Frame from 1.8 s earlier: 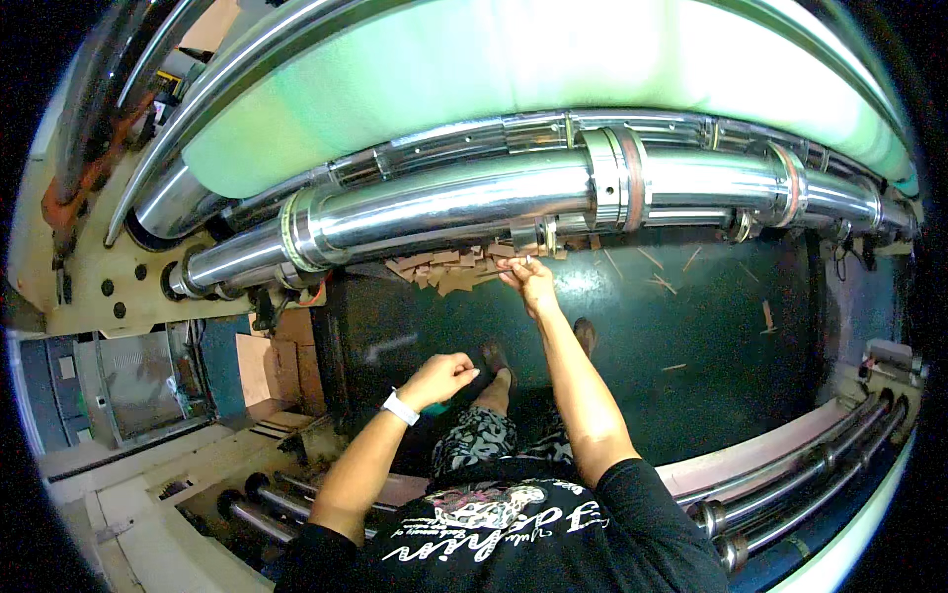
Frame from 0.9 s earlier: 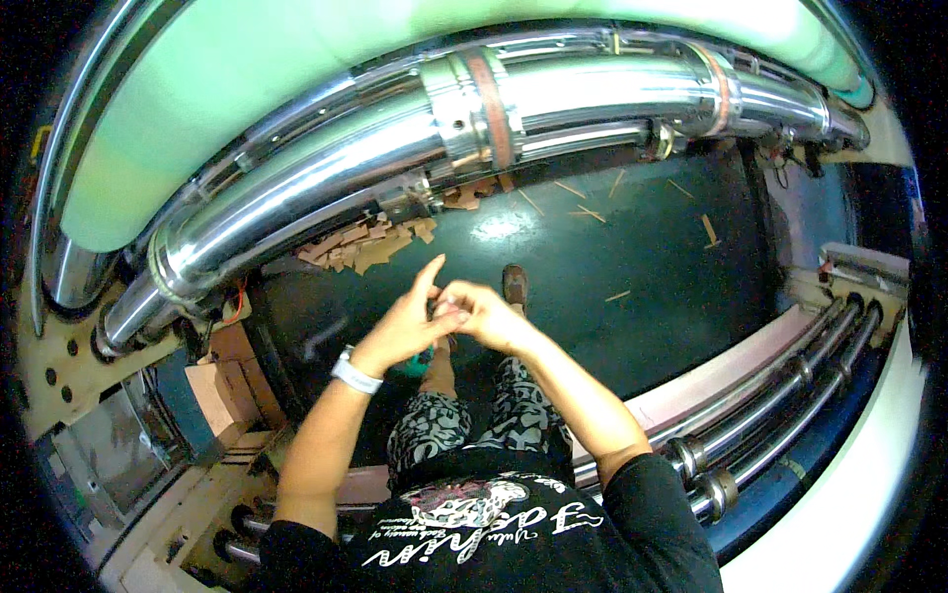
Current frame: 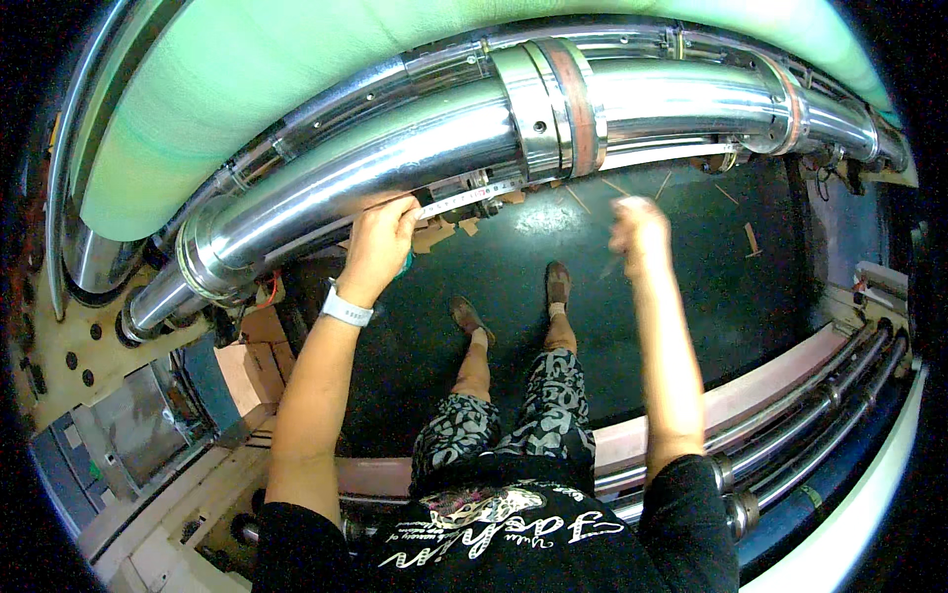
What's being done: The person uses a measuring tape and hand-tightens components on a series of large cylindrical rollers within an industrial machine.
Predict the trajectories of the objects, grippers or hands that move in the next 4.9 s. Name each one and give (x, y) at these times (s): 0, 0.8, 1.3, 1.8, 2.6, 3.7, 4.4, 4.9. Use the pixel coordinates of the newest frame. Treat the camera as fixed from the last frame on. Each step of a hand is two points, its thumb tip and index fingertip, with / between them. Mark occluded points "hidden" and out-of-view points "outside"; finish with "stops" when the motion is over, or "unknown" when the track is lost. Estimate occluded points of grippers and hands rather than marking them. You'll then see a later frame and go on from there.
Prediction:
metal hex key: (612, 264) (453, 256) (500, 243) (499, 241) (500, 241) (502, 245) stops
small steel shaft collar: (486, 193) (469, 192) (514, 196) (510, 180) (514, 181) stops
right hand: (622, 205)/(618, 206) (499, 205)/(461, 205) (534, 184)/(515, 202) (559, 178)/(509, 190) (537, 178)/(505, 193) (534, 183)/(498, 196) (534, 182)/(496, 197) (549, 179)/(499, 196)

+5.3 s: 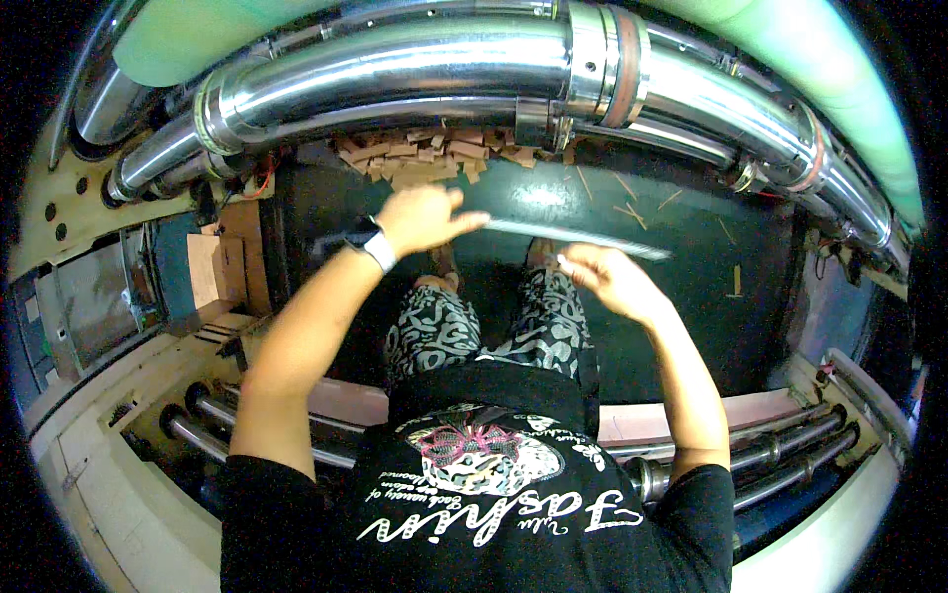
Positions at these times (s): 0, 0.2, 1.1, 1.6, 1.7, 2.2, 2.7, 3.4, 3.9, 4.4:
green tape measure: (430, 233) (370, 284) (300, 297) (285, 292) (285, 291) (274, 303) (291, 288) (338, 282) hidden hidden
metal hex key: (567, 271) (561, 170) (551, 157) (556, 156) (550, 161) (487, 152) (509, 156) hidden hidden outside
large steel collar with red band: (606, 67) (606, 67) (606, 67) (606, 67) (606, 67) (606, 67) (606, 67) (606, 67) (578, 57) (572, 51)
left hand: (481, 221)/(446, 213) (418, 235)/(392, 238) (331, 253)/(320, 257) (320, 254)/(307, 258) (318, 257)/(308, 259) (303, 266)/(296, 265) (320, 246)/(313, 251) (384, 234)/(378, 234) (569, 96)/(546, 8) (558, 100)/(554, 1)
right hand: (562, 270)/(562, 264) (565, 178)/(567, 173) (552, 164)/(579, 156) (556, 163)/(584, 156) (550, 165)/(576, 159) (519, 164)/(482, 150) (515, 150)/(489, 145) (495, 161)/(495, 172) (607, 22)/(607, 9) (584, 5)/(587, 3)

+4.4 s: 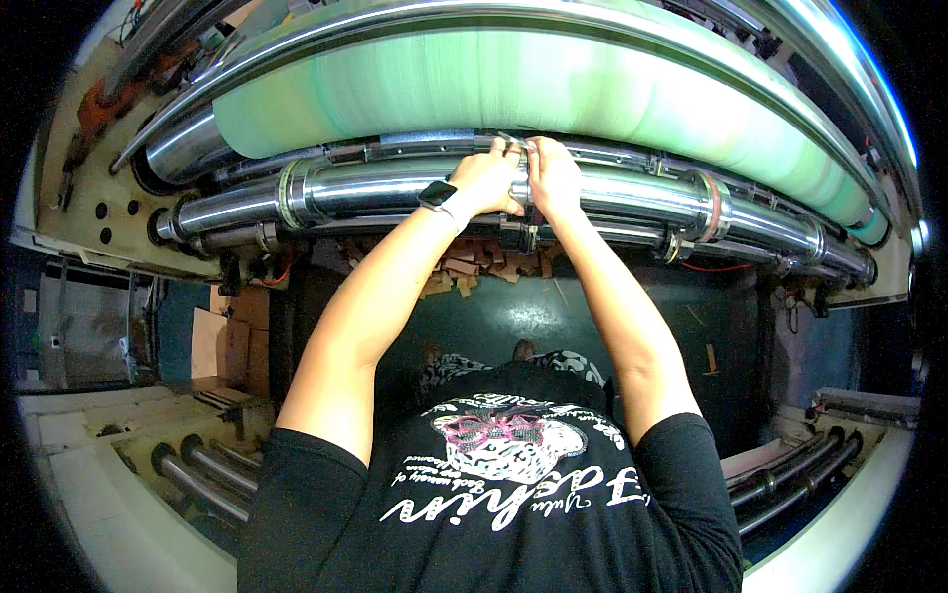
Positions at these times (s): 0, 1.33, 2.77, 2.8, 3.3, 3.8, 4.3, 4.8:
metal hex key: (514, 141) (523, 136) (543, 160) (553, 181) (537, 199) (536, 203) (496, 226) (418, 248)
large steel collar with red band: (529, 178) (526, 181) (526, 182) (528, 181) (530, 176) (528, 178) (525, 182) (508, 180)
left hand: (518, 212)/(515, 144) (514, 208)/(509, 139) (509, 216)/(509, 136) (508, 217)/(508, 136) (522, 220)/(511, 137) (522, 216)/(511, 142) (504, 207)/(504, 146) (344, 302)/(339, 290)
right hand: (531, 146)/(534, 144) (535, 147)/(537, 141) (552, 181)/(557, 168) (554, 187)/(558, 180) (551, 199)/(557, 195) (553, 202)/(564, 199) (494, 222)/(475, 229) (519, 203)/(503, 216)

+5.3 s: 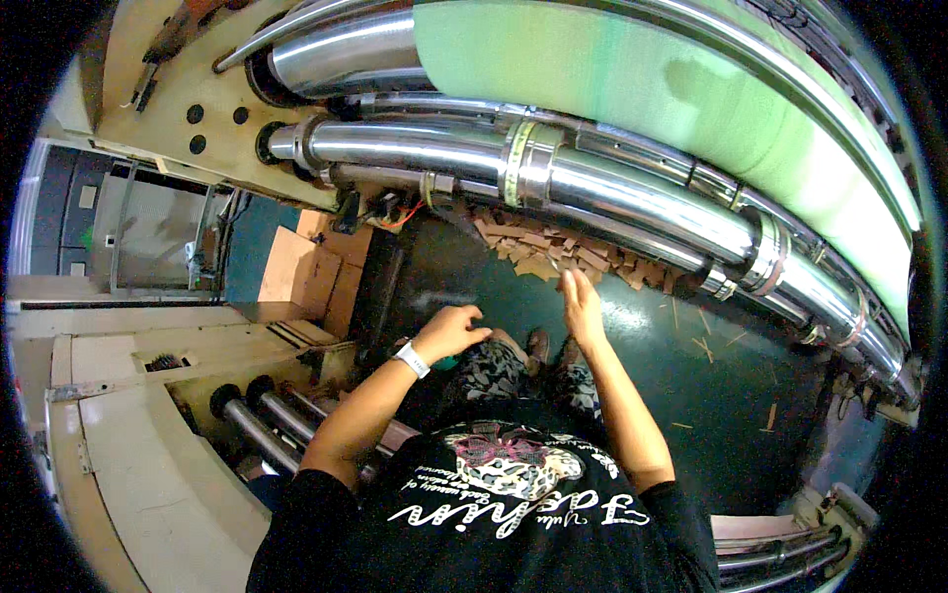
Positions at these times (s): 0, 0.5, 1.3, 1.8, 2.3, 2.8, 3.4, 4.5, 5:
green tape measure: (446, 362) (386, 279) (399, 225) (395, 232) (388, 242) (373, 250) (364, 262) (368, 282) (368, 287)
metal hex key: (554, 265) (462, 228) (470, 220) (456, 215) (458, 220) (474, 226) stops
left hand: (487, 330)/(477, 315) (417, 248)/(410, 238) (430, 195)/(427, 203) (426, 203)/(426, 205) (418, 208)/(420, 208) (398, 217)/(402, 218) (387, 229)/(391, 230) (390, 249)/(393, 252) (389, 255)/(391, 256)
right hand: (567, 275)/(566, 282) (477, 238)/(479, 236) (472, 228)/(463, 232) (456, 219)/(448, 220) (462, 222)/(454, 225) (477, 224)/(474, 232) (475, 226)/(477, 228) (480, 225)/(472, 228) (480, 230)/(470, 231)

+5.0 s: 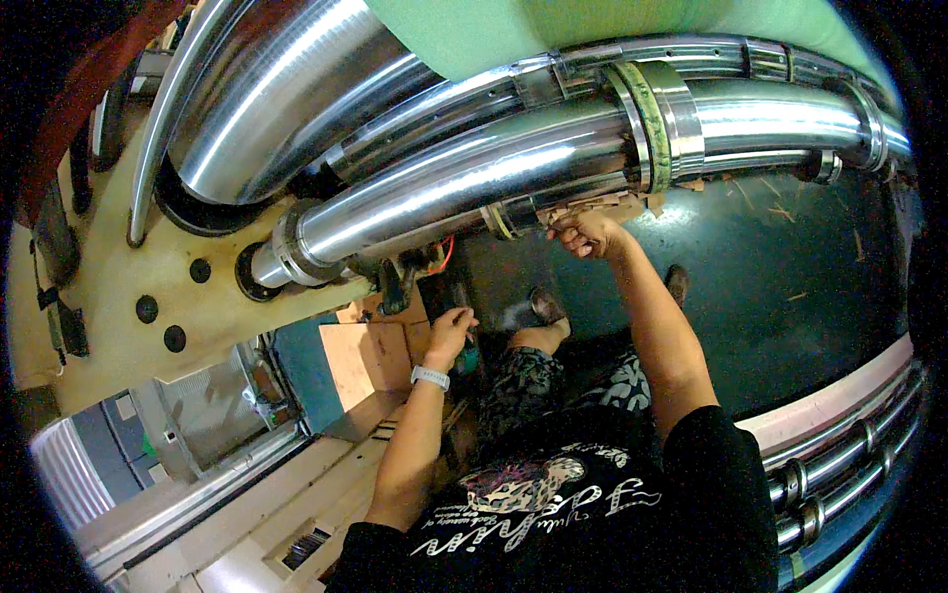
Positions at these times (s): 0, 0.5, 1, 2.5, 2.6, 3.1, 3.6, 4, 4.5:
green tape measure: (467, 359) (470, 358) (477, 360) (569, 289) (559, 311) (594, 347) (515, 287) (503, 247) (518, 247)
metal hex key: (550, 228) (547, 233) (540, 230) (610, 224) (600, 255) (705, 231) (787, 213) (832, 204) (628, 264)
small steel collar with yellowish ring: (511, 218) (508, 219) (511, 219) (613, 195) stops
left hand: (469, 311)/(470, 309) (475, 310)/(475, 309) (484, 313)/(482, 312) (577, 224)/(578, 212) (569, 240)/(557, 224) (644, 281)/(617, 245) (546, 252)/(542, 254) (529, 207)/(522, 197) (539, 201)/(536, 194)
right hand: (558, 228)/(546, 235) (553, 228)/(549, 237) (542, 229)/(534, 238) (596, 230)/(597, 235) (590, 255)/(592, 258) (612, 324)/(602, 290) (845, 167)/(844, 167) (844, 162)/(840, 169) (645, 185)/(606, 203)

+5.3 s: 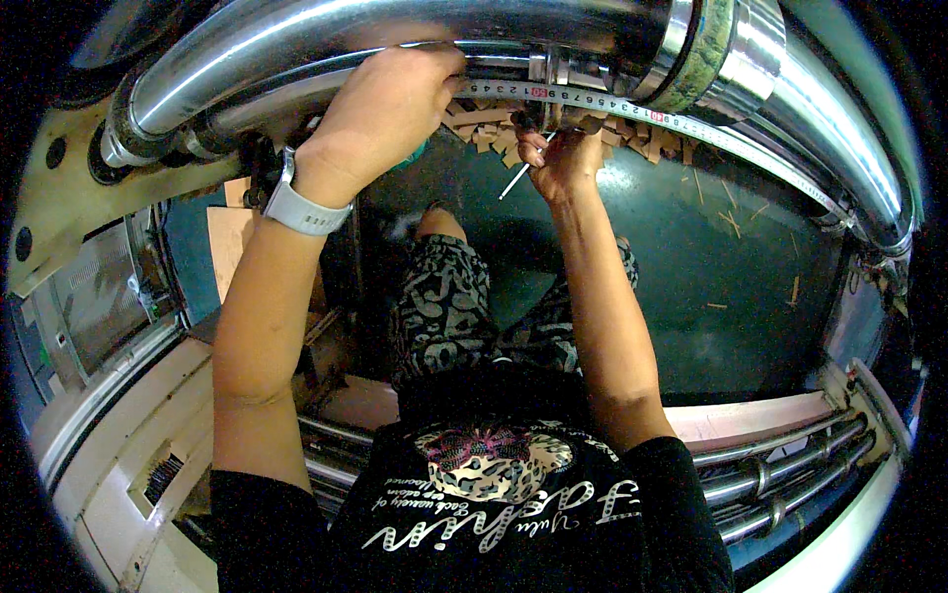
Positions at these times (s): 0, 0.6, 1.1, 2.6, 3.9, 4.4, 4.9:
green tape measure: (413, 148) (421, 150) (412, 154) (413, 164) (339, 325) (333, 335) (367, 306)
metal hex key: (520, 176) (523, 179) (518, 181) hidden (561, 141) (543, 140) (525, 162)
left hand: (449, 77)/(448, 73) (456, 81)/(453, 77) (447, 84)/(445, 78) (480, 129)/(456, 118) (362, 264)/(346, 267) (355, 284)/(344, 282) (406, 247)/(400, 243)
right hand: (596, 97)/(539, 96) (590, 109)/(547, 107) (583, 108)/(542, 106) (565, 238)/(576, 231) (555, 144)/(537, 150) (549, 137)/(508, 149) (533, 185)/(529, 173)

